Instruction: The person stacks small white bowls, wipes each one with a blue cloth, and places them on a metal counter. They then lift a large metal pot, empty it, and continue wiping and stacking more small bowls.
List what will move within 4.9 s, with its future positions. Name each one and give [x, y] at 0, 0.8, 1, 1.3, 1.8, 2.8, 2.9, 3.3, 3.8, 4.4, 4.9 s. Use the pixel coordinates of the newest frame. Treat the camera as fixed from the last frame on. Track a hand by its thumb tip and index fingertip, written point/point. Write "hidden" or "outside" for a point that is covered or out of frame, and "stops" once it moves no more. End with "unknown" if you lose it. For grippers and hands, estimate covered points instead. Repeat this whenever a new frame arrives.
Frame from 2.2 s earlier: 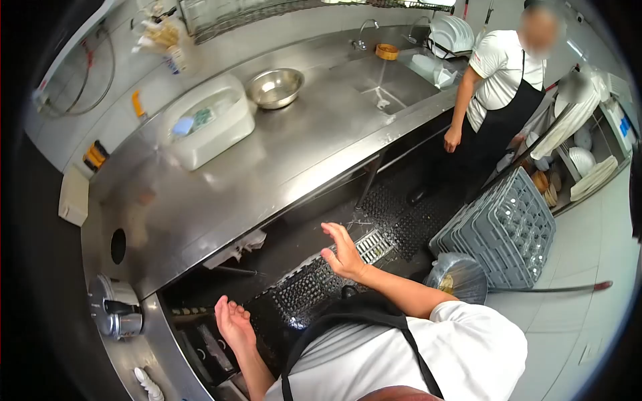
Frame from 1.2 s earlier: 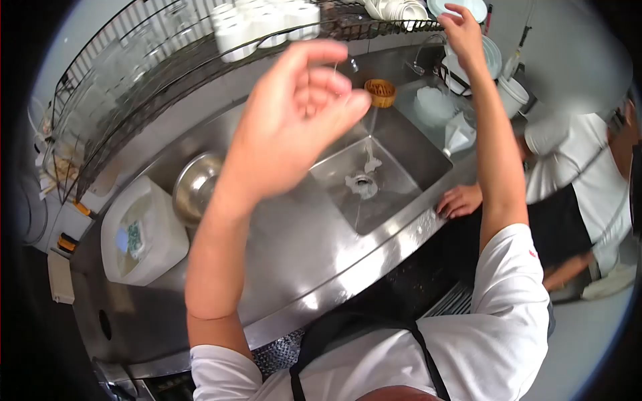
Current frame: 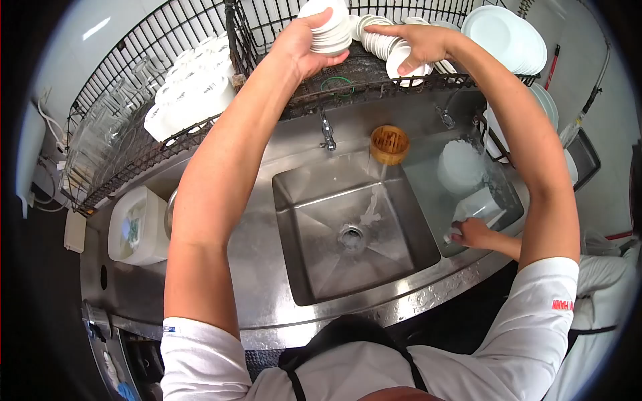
short stack of small white bowls: [328, 27] [314, 22] [288, 32] [190, 206] [149, 357] [115, 370] stops
tall stack of small white bowls: [391, 47] [414, 0] [368, 64] [288, 195] [150, 319] [112, 356] stops
left hand: [334, 10]/[339, 15] [293, 10]/[310, 6] [251, 38]/[246, 32] [159, 236]/[166, 192] [137, 364]/[138, 356] [113, 369]/[110, 370] [113, 370]/[110, 371] [113, 372]/[107, 375] [109, 379]/[104, 382] [135, 382]/[133, 378] [190, 390]/[191, 386]
right hand: [403, 68]/[366, 31] outside [411, 15]/[383, 10] [317, 163]/[292, 154] [154, 312]/[150, 308] [107, 357]/[104, 352] [109, 360]/[106, 356] [109, 365]/[100, 356] [107, 363]/[102, 348] [119, 380]/[113, 367] [142, 382]/[140, 368]

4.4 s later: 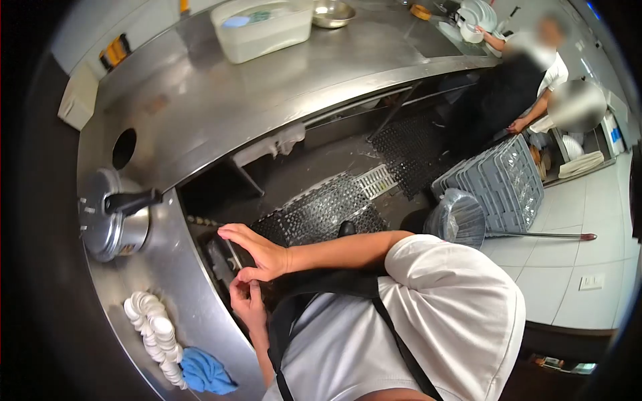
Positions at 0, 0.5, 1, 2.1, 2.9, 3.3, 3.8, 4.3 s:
stack of small white bowls: hidden hidden hidden outside outside outside [404, 24] [294, 243]
left hand: [253, 280]/[244, 274] [307, 272]/[304, 267] [319, 181]/[318, 182] outside outside outside [397, 20]/[382, 17] [291, 247]/[281, 264]
right hand: [240, 277]/[223, 231] [369, 147]/[360, 115] [392, 55]/[395, 44] outside outside outside [405, 26]/[400, 11] [297, 237]/[275, 240]

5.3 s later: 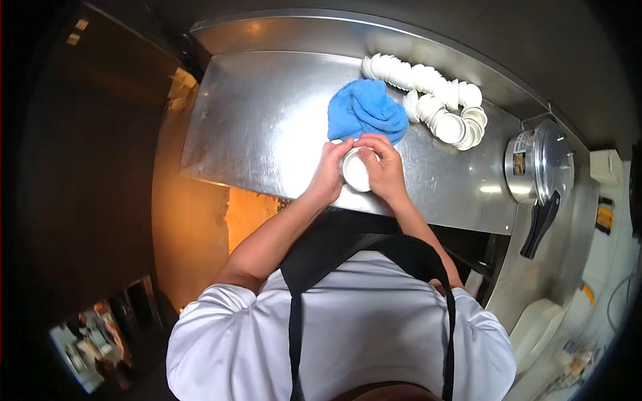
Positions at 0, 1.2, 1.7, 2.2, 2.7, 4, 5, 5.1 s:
blue cloth: [366, 111] [366, 111] [366, 111] [355, 112] [349, 138] [354, 125] [360, 139] [359, 140]
stack of small white bowls: [356, 168] [326, 146] [313, 151] [289, 155] [270, 142] [268, 143] [294, 151] [291, 150]
small white bowl: hidden hidden hidden hidden hidden [376, 99] [311, 135] [307, 136]
left hand: [344, 138]/[347, 145] [315, 126]/[337, 126] [306, 130]/[332, 133] [267, 138]/[310, 133] [236, 125]/[295, 120] [256, 109]/[294, 127] [290, 125]/[315, 132] [288, 123]/[313, 133]
right hand: [360, 151]/[358, 143] [315, 149]/[331, 116] [296, 153]/[309, 123] [368, 105]/[379, 100] [382, 120]/[357, 114] [367, 100]/[378, 89] [323, 138]/[316, 122] [320, 136]/[311, 122]

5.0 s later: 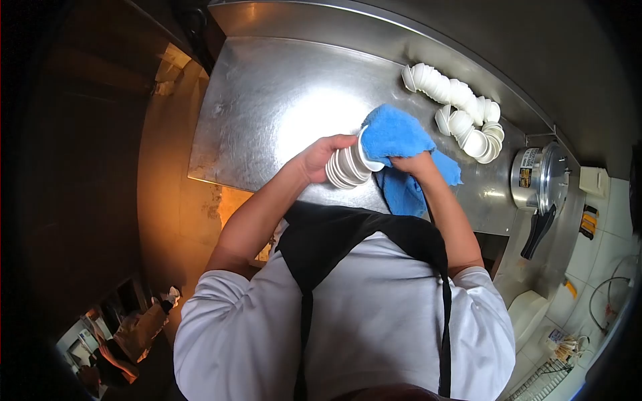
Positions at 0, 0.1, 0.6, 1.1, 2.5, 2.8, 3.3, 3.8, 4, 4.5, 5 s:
blue cloth: [403, 150] [402, 153] [395, 148] [386, 135] [381, 134] [384, 131] [384, 131] [381, 128] [388, 134] [387, 140] [382, 133]
stack of small white bowls: [350, 164] [348, 164] [346, 158] [324, 137] [326, 119] [339, 116] [340, 113] [330, 115] [347, 138] [341, 132] [335, 117]
small white bowl: [368, 148] [365, 150] [360, 143] [346, 67] [346, 67] [346, 67] [346, 67] hidden hidden hidden hidden
small white bowl: hidden hidden hidden hidden hidden hidden hidden hidden [354, 120] [366, 84] [351, 56]
left hand: [350, 137]/[372, 145] [347, 135]/[371, 146] [346, 119]/[371, 138] [311, 104]/[341, 114] [317, 88]/[345, 102] [340, 84]/[360, 97] [338, 78]/[360, 91] [323, 83]/[350, 99] [349, 93]/[373, 114] [334, 105]/[353, 115] [335, 81]/[360, 94]
right hand: [375, 150]/[370, 133] [373, 148]/[365, 133] [371, 139]/[362, 130] [375, 92]/[367, 91] [354, 85]/[348, 85] [354, 102]/[353, 90] [356, 93]/[352, 85] [357, 85]/[351, 93] [357, 119]/[354, 103] [374, 84]/[372, 86] [347, 104]/[344, 94]

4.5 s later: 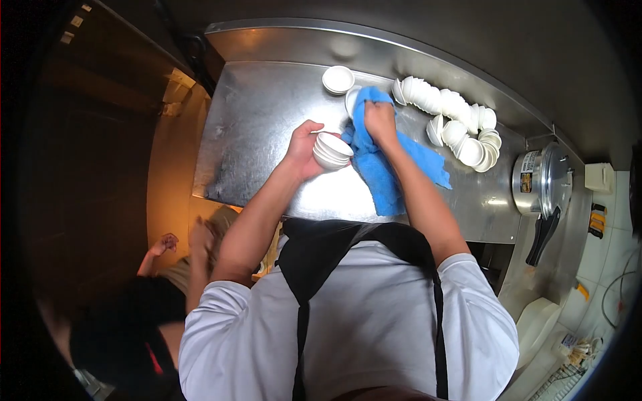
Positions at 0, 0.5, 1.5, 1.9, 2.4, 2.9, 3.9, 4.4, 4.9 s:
blue cloth: [380, 155] [373, 149] [381, 154] [381, 149] [378, 148] [377, 144] [373, 141] [374, 148] [371, 143]
stack of small white bowls: [332, 150] [325, 136] [335, 145] [327, 140] [336, 143] [327, 136] [326, 132] [329, 129] [320, 120]
small white bowl: [355, 101] [337, 76] hidden hidden hidden hidden hidden hidden hidden
small white bowl: hidden hidden hidden hidden [341, 131] [349, 92] hidden hidden hidden
small white bowl: hidden hidden hidden hidden hidden hidden hidden [338, 103] [339, 69]
left hand: [324, 125]/[342, 133] [323, 101]/[348, 112] [335, 108]/[358, 117] [320, 112]/[350, 116] [340, 109]/[360, 117] [316, 104]/[343, 118] [309, 106]/[319, 113] [323, 101]/[332, 102] [297, 94]/[305, 93]
right hand: [363, 101]/[362, 103] [336, 122]/[333, 113] [346, 129]/[345, 112] [373, 135]/[364, 116] [349, 128]/[351, 110] [351, 97]/[355, 91] [352, 82]/[350, 82] [341, 108]/[342, 97] [347, 88]/[345, 87]

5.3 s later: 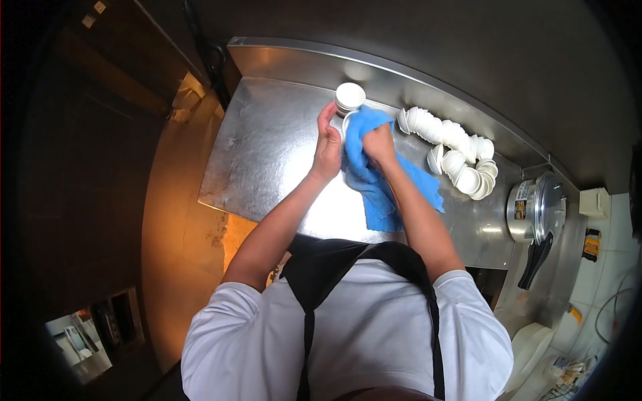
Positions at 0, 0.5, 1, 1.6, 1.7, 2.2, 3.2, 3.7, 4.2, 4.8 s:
blue cloth: [377, 170] [400, 173] [407, 189] [427, 201] [427, 201] [419, 197] [393, 184] [390, 179] [415, 192] [393, 184]
nested stack of small white bowls: [417, 121] [417, 121] [417, 121] [429, 124] [432, 125] [427, 130] [354, 179] [349, 180] [317, 175] [350, 170]
small white bowl: [349, 125] [320, 105] [311, 96] [351, 93] stops
small white bowl: hidden hidden hidden hidden hidden hidden hidden [373, 151] [419, 150] [375, 118]
left hand: [327, 126]/[332, 104] [347, 125]/[335, 116] [302, 93]/[297, 92] [442, 137]/[435, 112] [446, 141]/[442, 118] [437, 141]/[431, 120] [363, 146]/[379, 160] [351, 152]/[368, 165] [309, 145]/[335, 157] [356, 142]/[371, 156]
right hand: [360, 121]/[354, 118] [409, 140]/[392, 139] [433, 176]/[426, 166] [447, 195]/[439, 180] [443, 197]/[437, 181] [434, 188]/[425, 176] [381, 163]/[378, 148] [380, 151]/[379, 140] [425, 150]/[416, 146] [368, 157]/[367, 146]

